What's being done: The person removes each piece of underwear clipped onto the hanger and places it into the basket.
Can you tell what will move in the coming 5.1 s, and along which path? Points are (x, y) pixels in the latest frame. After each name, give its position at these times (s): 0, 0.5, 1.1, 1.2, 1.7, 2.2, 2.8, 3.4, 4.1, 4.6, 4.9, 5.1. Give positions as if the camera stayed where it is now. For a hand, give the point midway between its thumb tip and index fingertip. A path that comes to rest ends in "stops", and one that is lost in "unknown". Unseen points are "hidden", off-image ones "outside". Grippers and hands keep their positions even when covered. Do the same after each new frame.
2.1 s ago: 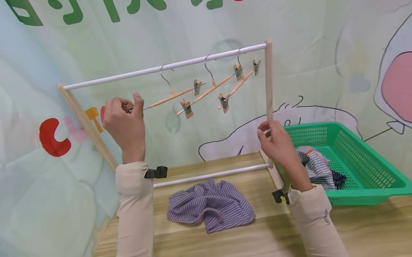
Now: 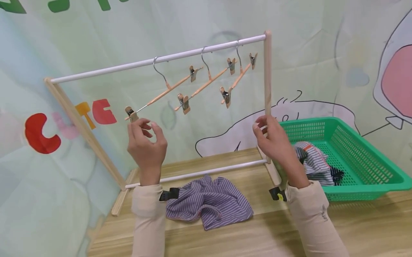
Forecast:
left hand: (144, 123) (158, 135) (155, 137) (156, 137) (161, 136) (163, 134) (163, 133) (165, 134) (169, 135) stops
right hand: (247, 125) (245, 124) (242, 126) (241, 127) (230, 135) (215, 149) (202, 163) (200, 174) (199, 182) (198, 187) (198, 188) (197, 191)

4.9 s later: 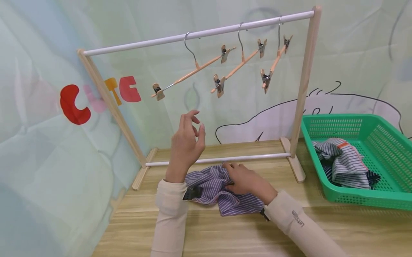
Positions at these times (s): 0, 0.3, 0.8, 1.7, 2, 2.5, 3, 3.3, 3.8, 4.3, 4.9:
purple striped underwear: (224, 190) (223, 190) (223, 189) (230, 177) (232, 173) (239, 158) (242, 154) (246, 150) (260, 144) (270, 139) (284, 134)

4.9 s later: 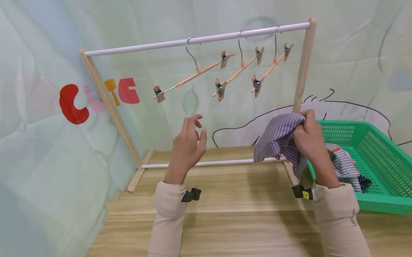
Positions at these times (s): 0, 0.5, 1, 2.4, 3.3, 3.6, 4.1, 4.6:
purple striped underwear: (281, 138) (301, 133) (316, 129) (342, 133) (342, 143) (341, 145) (341, 150) (340, 151)
right hand: (291, 119) (314, 115) (331, 113) (370, 115) (367, 131) (365, 132) (354, 133) (350, 137)

